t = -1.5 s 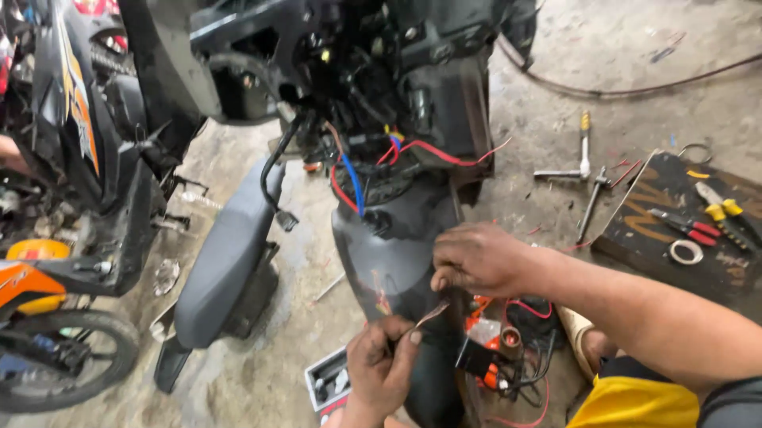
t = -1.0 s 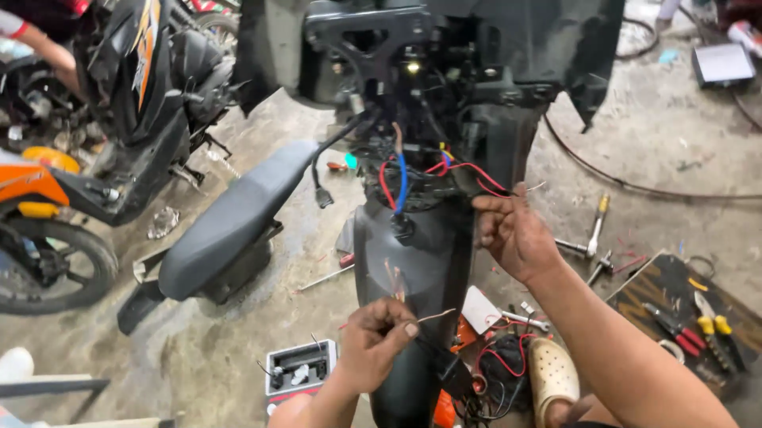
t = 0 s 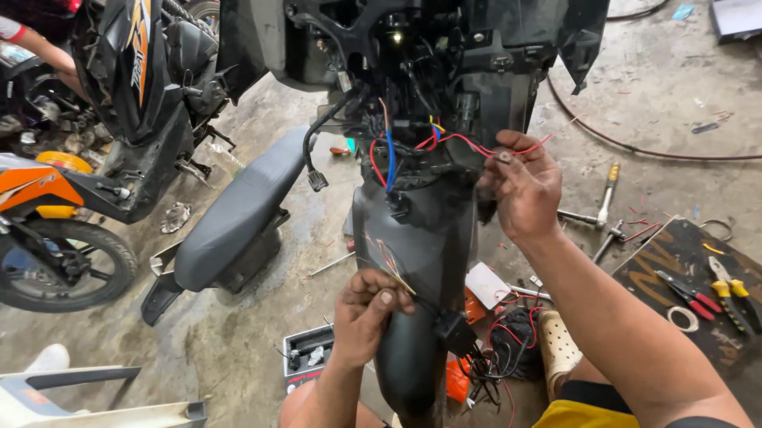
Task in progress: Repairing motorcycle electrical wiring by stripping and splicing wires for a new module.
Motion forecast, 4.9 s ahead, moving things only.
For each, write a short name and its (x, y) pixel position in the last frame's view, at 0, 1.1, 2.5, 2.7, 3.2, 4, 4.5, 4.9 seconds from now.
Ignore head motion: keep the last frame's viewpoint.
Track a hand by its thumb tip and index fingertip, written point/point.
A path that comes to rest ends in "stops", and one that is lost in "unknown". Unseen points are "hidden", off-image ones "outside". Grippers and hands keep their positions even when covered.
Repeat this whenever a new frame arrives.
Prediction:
black module with wire leads: (455, 333) (434, 319) (473, 243) (469, 235) (492, 263) (499, 262) (495, 269) (461, 253)
long red wire with stripped end: (500, 152) (508, 172) stops
red, yellow and blue wiring harness: (435, 133) (435, 133) (438, 119) (439, 119) (431, 125) (412, 128) (404, 128) (422, 140)
left hand: (390, 291)/(390, 287) (429, 313)/(424, 298) (412, 108)/(422, 97) (419, 133)/(422, 115) (405, 141)/(403, 123) (386, 146)/(388, 139) (391, 183)/(400, 169) (421, 216)/(429, 182)
right hand: (503, 153)/(502, 137) (434, 310)/(424, 300) (460, 218)/(453, 224) (458, 212)/(449, 220) (453, 220)/(451, 224) (456, 213)/(453, 218) (447, 217)/(447, 220) (451, 222)/(449, 235)

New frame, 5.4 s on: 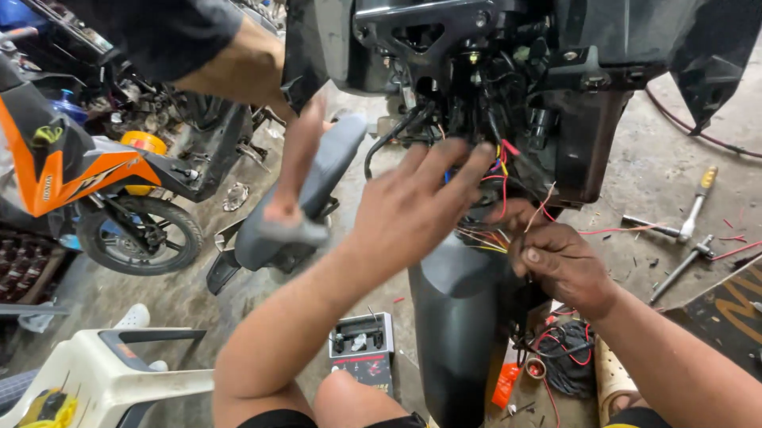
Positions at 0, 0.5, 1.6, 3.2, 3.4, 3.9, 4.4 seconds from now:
black module with wire leads: (527, 297) (528, 293) (504, 273) (564, 342) (563, 303) stops
red, yellow and blue wiring harness: (500, 170) (489, 156) (478, 154) (492, 159) (445, 161) (444, 165) (453, 163)
left hand: (477, 187)/(489, 157) (470, 142)/(463, 135) (473, 204)/(486, 183) (469, 197)/(492, 181) (424, 198)/(428, 201) (429, 214)/(433, 204) (431, 211)/(435, 206)
right hand: (528, 254)/(522, 274) (524, 253)/(515, 271) (483, 230)/(480, 245) (559, 309)/(555, 302) (668, 304)/(642, 280) unknown

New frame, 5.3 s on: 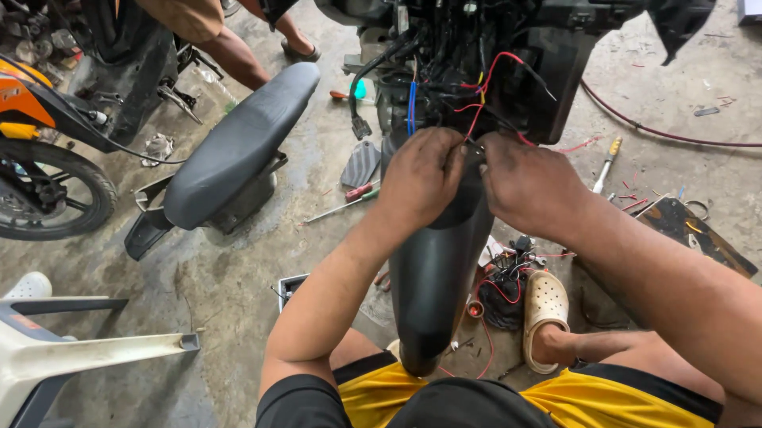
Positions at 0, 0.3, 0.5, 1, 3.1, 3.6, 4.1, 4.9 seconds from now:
black module with wire leads: (520, 248) (520, 248) (520, 248) (520, 248) (520, 248) (520, 248) (530, 238) (474, 335)
red-handled wire cutters: (479, 151) (479, 159) (482, 165) (490, 175) (671, 262) (670, 271) stops
left hand: (465, 147)/(464, 142) (462, 152)/(461, 148) (462, 155)/(459, 150) (474, 164)/(449, 160) unknown
right hand: (487, 171)/(494, 158) (485, 182)/(481, 169) (483, 192)/(477, 183) (500, 197)/(493, 193) (664, 277)/(672, 250) (527, 229)/(542, 221) (526, 222)/(542, 221) (469, 364)/(488, 313)

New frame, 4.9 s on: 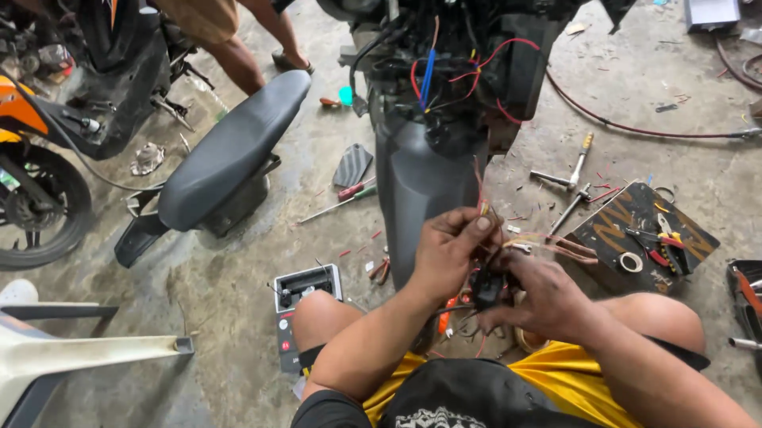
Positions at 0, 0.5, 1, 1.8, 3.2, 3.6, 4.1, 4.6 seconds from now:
black module with wire leads: (487, 288) (478, 302) (465, 285) (446, 305) (444, 282) (418, 208) (397, 206) (388, 214)
red, yellow and blue wiring harness: (476, 68) (476, 68) (476, 68) (476, 68) (476, 68) (469, 83) (479, 74) (471, 75)
left hand: (490, 221)/(494, 225) (482, 268)/(485, 271) (389, 258)/(425, 303) (461, 278)/(467, 263) (477, 225)/(472, 230) (438, 117)/(439, 122) (447, 113)/(446, 110) (455, 110)/(453, 111)
right hand: (483, 317)/(498, 271) (491, 260)/(489, 257) (470, 256)/(476, 258) (466, 253)/(468, 252) (518, 154)/(506, 153) (462, 112)/(453, 103) (462, 112)/(460, 105) (465, 105)/(459, 107)

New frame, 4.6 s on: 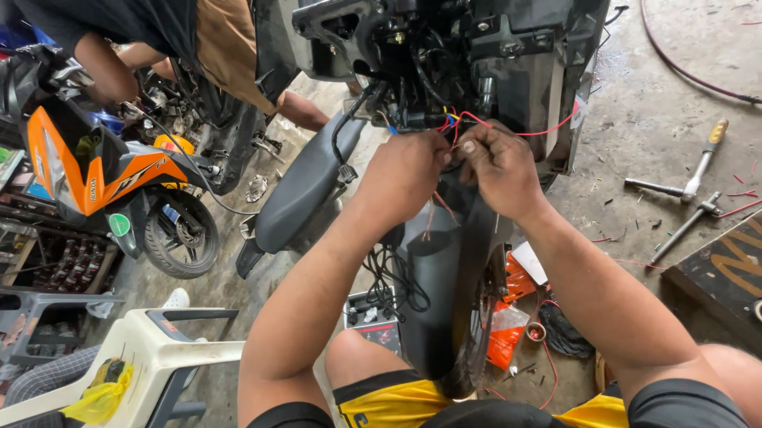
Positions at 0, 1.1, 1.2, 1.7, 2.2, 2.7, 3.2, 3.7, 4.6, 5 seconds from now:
black module with wire leads: (395, 259) (387, 261) (386, 263) (379, 259) (413, 241) (428, 226) (442, 221) (437, 221) (426, 221) (435, 218)
red, yellow and blue wiring harness: (451, 120) (433, 128) (434, 129) (434, 130) (431, 139) (429, 134) (437, 127) (441, 119) (426, 129) (428, 130)
left hand: (444, 155)/(447, 154) (429, 159)/(431, 158) (433, 159)/(433, 159) (434, 167)/(434, 160) (433, 173)/(430, 169) (437, 173)/(430, 171) (445, 170)/(435, 170) (441, 165)/(442, 160) (438, 168)/(451, 162) (433, 173)/(444, 162)
right hand: (466, 143)/(460, 145) (439, 142)/(438, 147) (436, 142)/(435, 148) (450, 156)/(446, 153) (454, 165)/(451, 165) (483, 203)/(468, 194) (448, 158)/(451, 153) (458, 146)/(457, 151) (465, 183)/(458, 184) (461, 162)/(460, 151)

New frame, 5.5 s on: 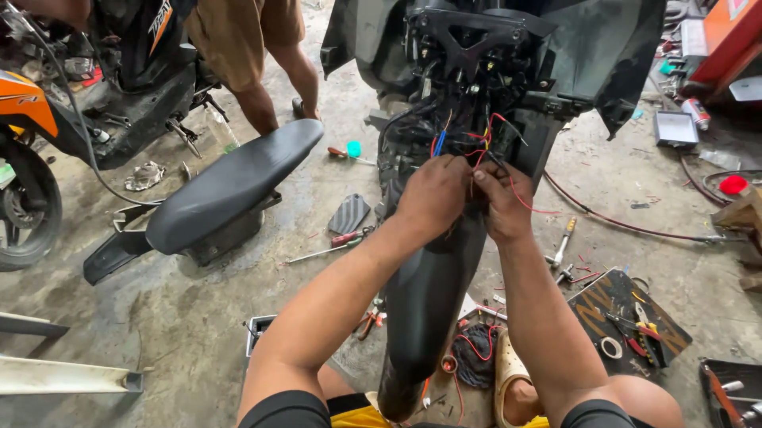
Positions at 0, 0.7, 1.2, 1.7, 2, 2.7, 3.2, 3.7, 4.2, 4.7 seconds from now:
red, yellow and blue wiring harness: (486, 138) (477, 134) (474, 147) (471, 147) (475, 148) (467, 140) (469, 137) (465, 150) (468, 156) (471, 138)
right hand: (471, 173)/(474, 171) (475, 159)/(471, 152) (467, 188)/(465, 187) (475, 186)/(472, 194) (479, 189)/(470, 186) (463, 168)/(460, 170) (469, 169)/(466, 166) (465, 188)/(463, 200) (467, 191)/(464, 181) (465, 170)/(465, 165)

